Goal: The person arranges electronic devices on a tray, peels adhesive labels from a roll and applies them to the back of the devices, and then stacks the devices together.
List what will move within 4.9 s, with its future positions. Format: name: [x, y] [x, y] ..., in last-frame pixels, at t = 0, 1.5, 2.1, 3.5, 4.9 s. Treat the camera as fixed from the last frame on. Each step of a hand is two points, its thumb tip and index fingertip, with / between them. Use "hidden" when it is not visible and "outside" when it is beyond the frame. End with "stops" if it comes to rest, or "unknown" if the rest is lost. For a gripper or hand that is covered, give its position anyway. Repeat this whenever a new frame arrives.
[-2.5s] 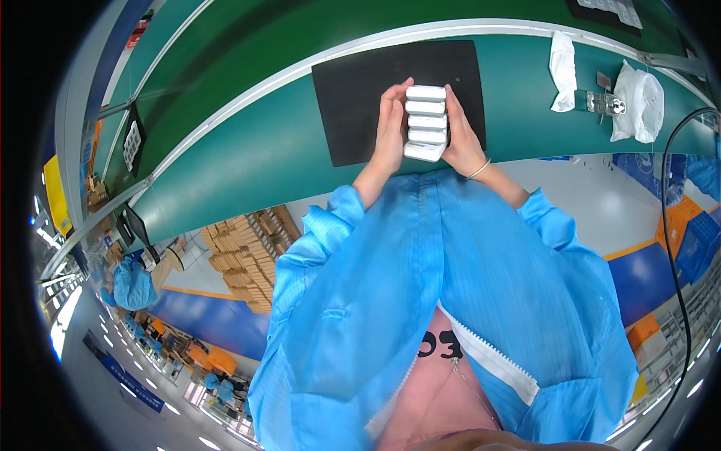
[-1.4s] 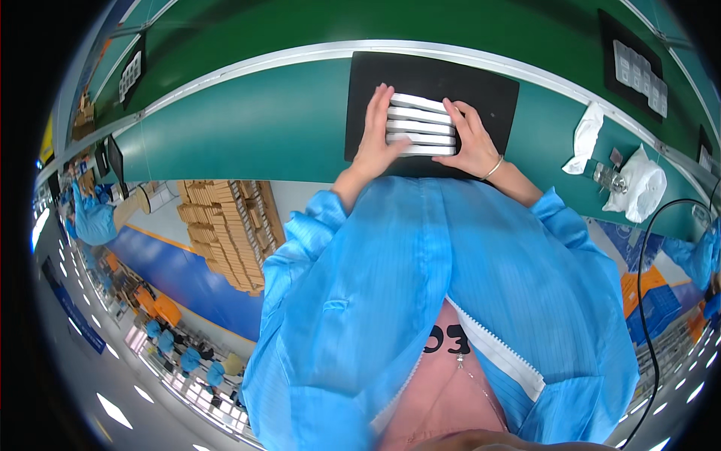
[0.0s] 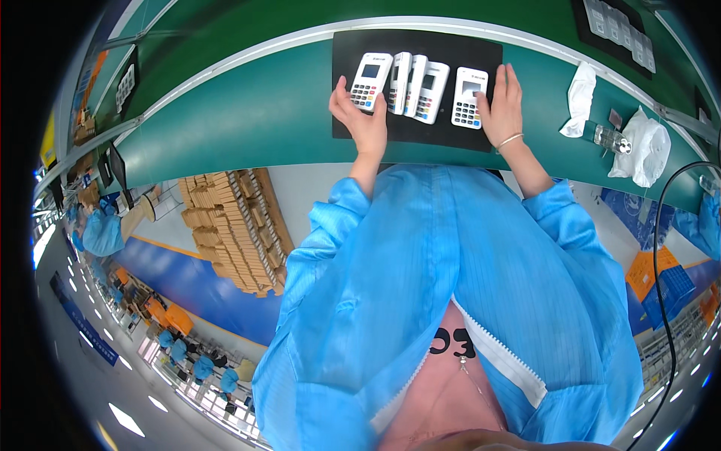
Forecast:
black tray: [417, 90] [365, 80] [226, 9] [194, 29] [194, 29]
black tray: [613, 32] [613, 32] [613, 32] [407, 66] [402, 89]
bunch of five white card terminals: [417, 88] [200, 22] stops
left hand: [380, 98]/[342, 79] [354, 131]/[331, 116] [247, 35]/[228, 39] [322, 94]/[322, 88] [357, 135]/[340, 101]
right hand: [470, 96]/[491, 69] [456, 123]/[451, 89] [407, 101]/[397, 89] [372, 138]/[380, 137] [500, 122]/[493, 99]

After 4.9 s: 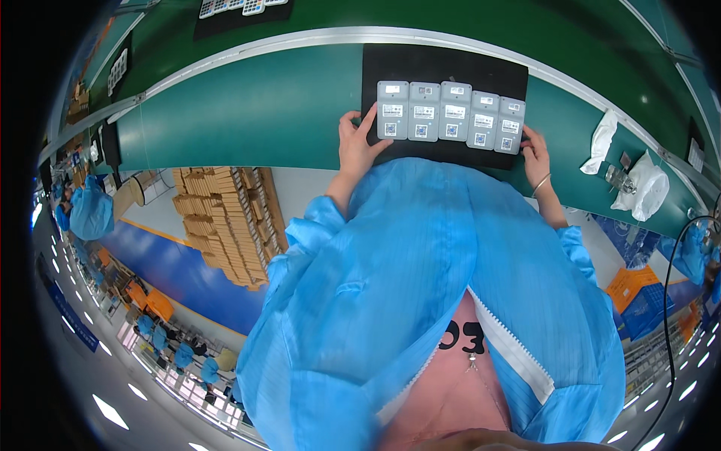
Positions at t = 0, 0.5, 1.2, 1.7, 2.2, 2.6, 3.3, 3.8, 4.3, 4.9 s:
black tray: [444, 106] [467, 117] [474, 116] stops
bunch of five white card terminals: [452, 114] [452, 114] [476, 124] [468, 121] [492, 123] [508, 139] [443, 114] [464, 114] [431, 119] [467, 122]
left hand: [387, 142]/[376, 106] [405, 146]/[395, 107] [449, 147]/[448, 108] [452, 146]/[448, 100] [472, 131]/[463, 90] [478, 104]/[490, 96] [411, 98]/[409, 74] [436, 113]/[430, 73] [408, 147]/[404, 92] [450, 143]/[420, 106]
right hand: [524, 149]/[522, 126] [544, 162]/[539, 141] [475, 154]/[486, 125] [466, 147]/[477, 117] [481, 124]/[496, 101] [467, 151]/[501, 113] [449, 140]/[458, 90] [465, 152]/[478, 94] [486, 131]/[495, 100] [482, 121]/[480, 114]

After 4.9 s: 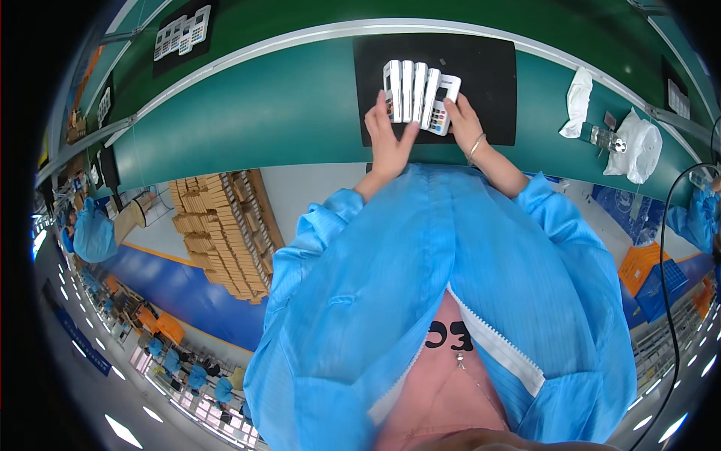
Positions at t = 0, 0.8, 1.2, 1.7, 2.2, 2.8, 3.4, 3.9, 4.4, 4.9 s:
black tray: [435, 89] [435, 89] [434, 89] [370, 75] [310, 8] outside stops
bunch of five white card terminals: [419, 96] [419, 96] outside stops
white wiping cloth: [577, 103] [577, 103] [577, 103] [577, 103] [577, 103] [577, 103] [577, 103] [577, 103] [485, 90] [572, 73]
left hand: [414, 126]/[378, 94] [404, 106]/[359, 73] [345, 116]/[347, 106] [350, 127]/[325, 111] [334, 47]/[292, 42] [330, 121]/[320, 103] [370, 113]/[361, 92] [397, 108]/[388, 86] [404, 105]/[395, 83] [411, 105]/[406, 81]
right hand: [446, 101]/[446, 96] [454, 134]/[456, 77] [510, 132]/[514, 106] [448, 132]/[443, 101] [429, 102]/[423, 104] [450, 80]/[450, 79] [535, 110]/[541, 103] [526, 108]/[524, 106] [514, 91]/[518, 85] [605, 86]/[597, 80]

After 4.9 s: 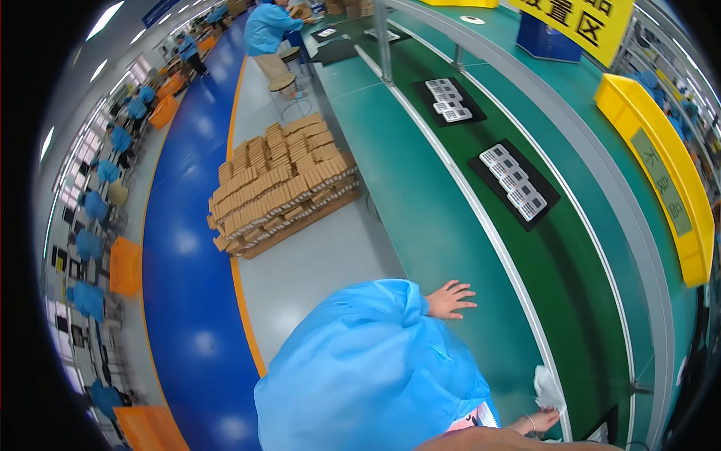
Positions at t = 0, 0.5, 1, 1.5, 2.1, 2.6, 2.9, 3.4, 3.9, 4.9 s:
white wiping cloth: [549, 390] [504, 325] [481, 316] [455, 318] [464, 359] [472, 373] [477, 367] [468, 382] [478, 385] [490, 392]
left hand: [460, 317]/[476, 305] [470, 318]/[482, 304] [483, 323]/[487, 315] [453, 305]/[454, 299] [449, 346]/[449, 341] [459, 364]/[449, 355] [445, 354]/[447, 347] [441, 364]/[443, 358] [448, 372]/[446, 364] [459, 387]/[457, 380]
right hand: [559, 411]/[558, 406] [523, 337]/[524, 332] [493, 315]/[498, 325] [485, 304]/[490, 310] [499, 335]/[492, 334] [512, 343]/[509, 342] [533, 347]/[528, 341] [540, 348]/[531, 348] [549, 357]/[542, 349] [566, 356]/[559, 362]

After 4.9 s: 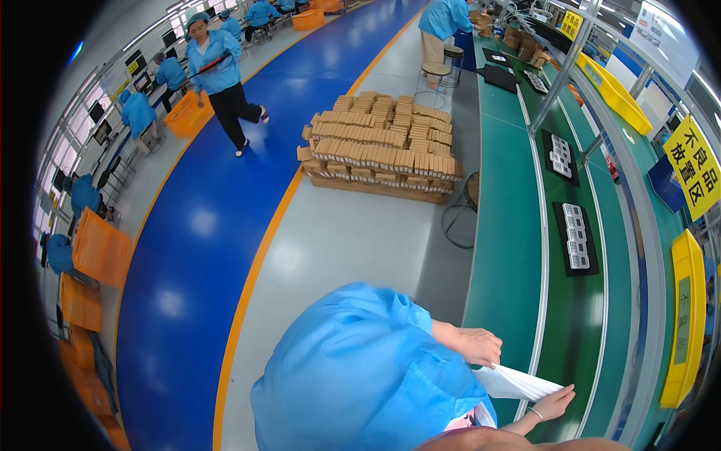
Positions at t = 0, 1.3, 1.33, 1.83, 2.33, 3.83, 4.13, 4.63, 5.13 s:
white wiping cloth: [515, 383] [516, 386] [517, 386] [508, 389] [493, 370] [462, 364] [450, 364] [471, 371] [484, 363]
left hand: [487, 372]/[487, 366] [494, 359]/[489, 364] [495, 359]/[491, 364] [479, 364]/[475, 365] [456, 352]/[464, 348] [414, 369]/[414, 361] [403, 371]/[402, 363] [425, 374]/[426, 367] [428, 368]/[430, 363]
right hand: [572, 386]/[561, 394] [571, 405]/[559, 408] [570, 405]/[558, 408] [562, 395]/[552, 399] [554, 369]/[546, 373] [516, 335]/[513, 343] [503, 336]/[499, 342] [531, 348]/[526, 354] [538, 345]/[535, 348]

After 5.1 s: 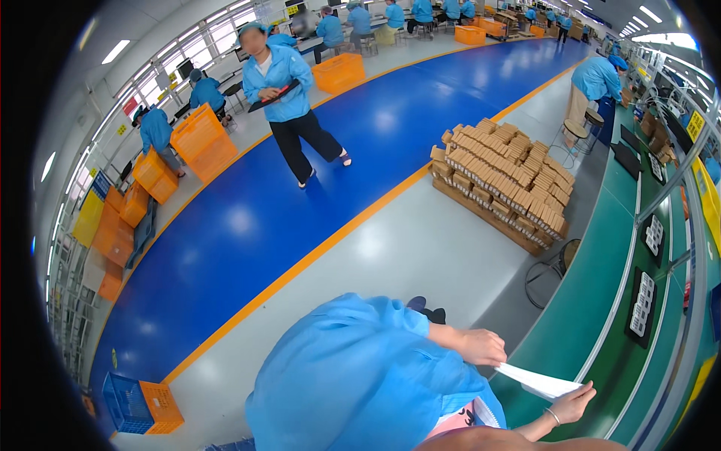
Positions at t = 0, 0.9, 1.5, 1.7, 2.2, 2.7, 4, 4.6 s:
white wiping cloth: [541, 383] [524, 372] [506, 372] [482, 348] [507, 367] [523, 364] [517, 436] outside
left hand: [494, 368]/[496, 364] [476, 356]/[479, 355] [471, 357]/[473, 357] [467, 356]/[469, 356] [464, 359]/[464, 357] [479, 353]/[476, 351] [502, 401]/[503, 402] [544, 381]/[542, 382]
right hand: [590, 383]/[583, 389] [570, 371]/[562, 381] [549, 364]/[543, 375] [481, 348]/[485, 357] [553, 357]/[547, 369] [574, 338]/[570, 350] outside outside

